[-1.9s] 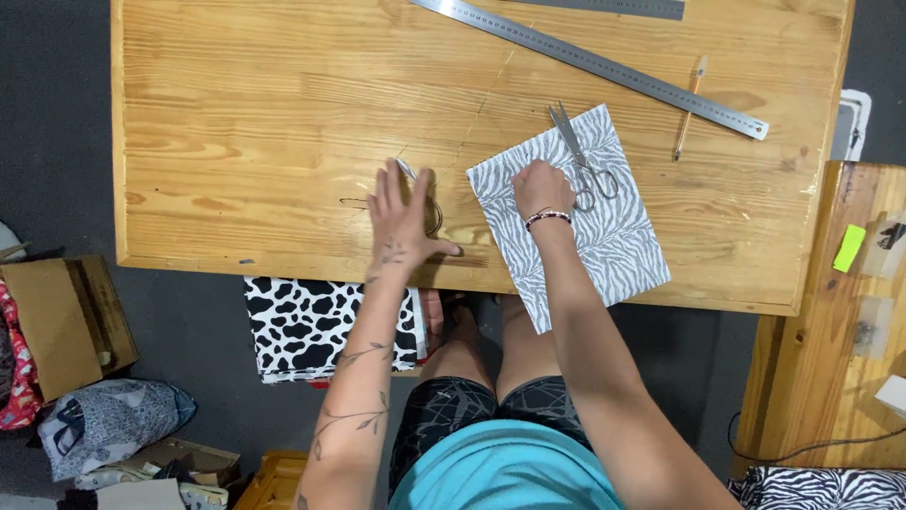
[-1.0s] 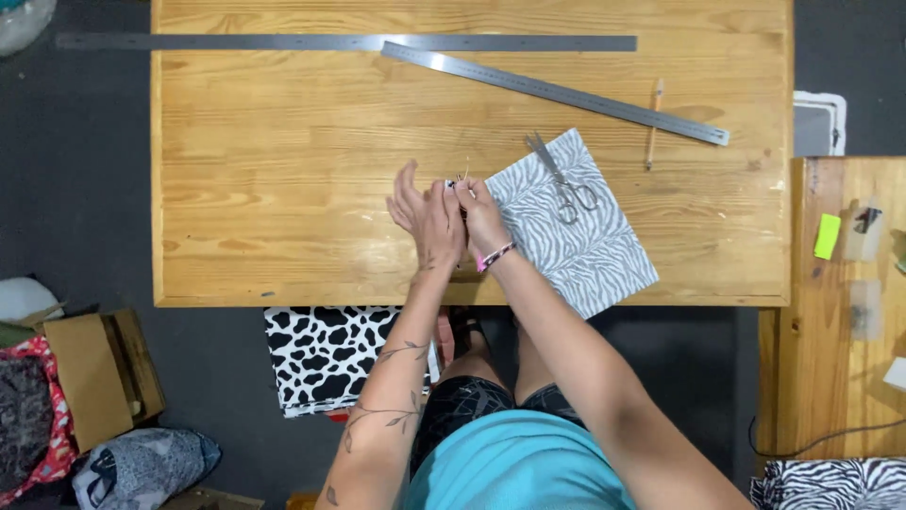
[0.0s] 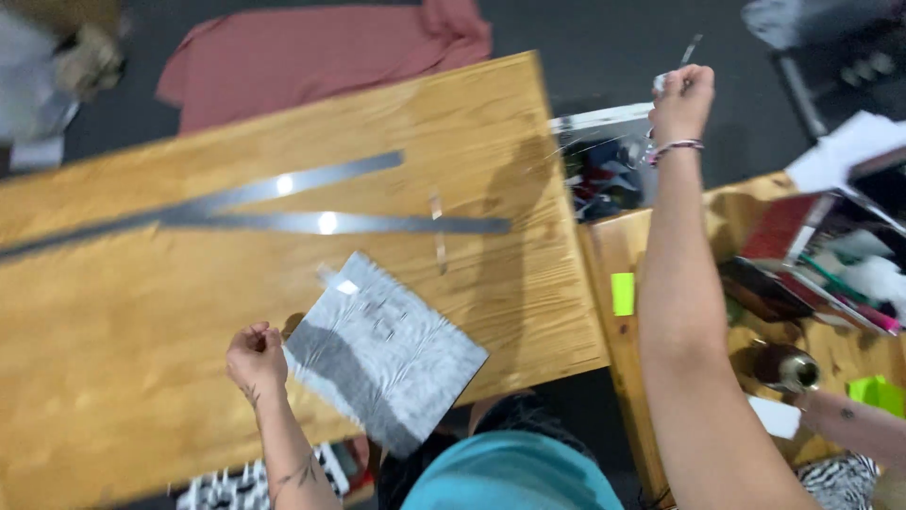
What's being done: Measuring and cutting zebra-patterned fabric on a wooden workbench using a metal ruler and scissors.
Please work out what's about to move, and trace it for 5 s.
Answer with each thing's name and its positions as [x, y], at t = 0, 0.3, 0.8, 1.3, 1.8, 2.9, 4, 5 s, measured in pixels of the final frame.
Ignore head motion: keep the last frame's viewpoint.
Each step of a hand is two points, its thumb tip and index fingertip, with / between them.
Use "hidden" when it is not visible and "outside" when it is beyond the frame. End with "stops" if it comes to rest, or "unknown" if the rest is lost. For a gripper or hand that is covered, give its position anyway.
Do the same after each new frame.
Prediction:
folded zebra-print fabric piece: [382, 351] [382, 351] [382, 351] hidden hidden hidden [388, 337] [334, 354]
metal scissors: [365, 300] [365, 300] [365, 300] hidden hidden hidden [352, 293] [437, 308]
bunch of zebra-print fabric scraps: [661, 106] [581, 176] [581, 176] [581, 176] [572, 152] [564, 183] hidden hidden
left hand: [268, 332]/[266, 327] [500, 188]/[496, 180] [627, 122]/[638, 111] [558, 109]/[573, 60] [558, 126]/[538, 109] [543, 114]/[538, 96] [412, 358]/[345, 326] [287, 305]/[284, 298]
right hand: [675, 76]/[679, 76] [663, 101]/[678, 99] [679, 126]/[687, 135] [602, 133]/[601, 129] [562, 128]/[572, 131] [569, 198]/[572, 201] [373, 314]/[366, 282] [348, 320]/[346, 302]

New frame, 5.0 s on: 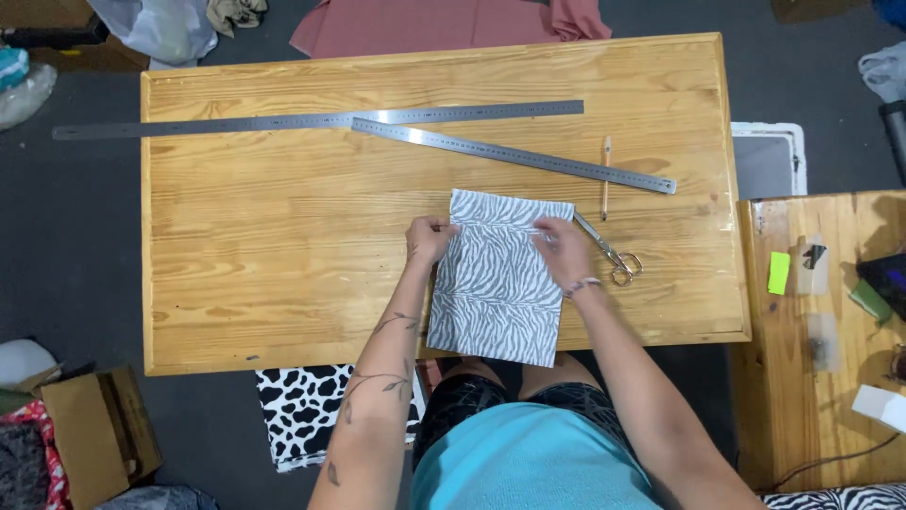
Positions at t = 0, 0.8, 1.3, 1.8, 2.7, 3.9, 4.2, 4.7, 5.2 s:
folded zebra-print fabric piece: [500, 278] [493, 280] [493, 273] [482, 256] [486, 252] [467, 244] [467, 244] [467, 244] [475, 258]
left hand: [455, 228]/[448, 223] [442, 267]/[437, 267] [438, 270]/[443, 262] [417, 249]/[415, 248] [423, 313]/[424, 307] [673, 292]/[666, 295] [652, 285]/[649, 276] [533, 264]/[519, 248] [456, 320]/[392, 318]
right hand: [533, 242]/[533, 226] [459, 268]/[460, 260] [443, 263]/[443, 257] [462, 235]/[462, 235] [444, 270]/[445, 265] [669, 284]/[668, 280] [824, 374]/[829, 377] [855, 384]/[855, 384] [553, 253]/[556, 241]

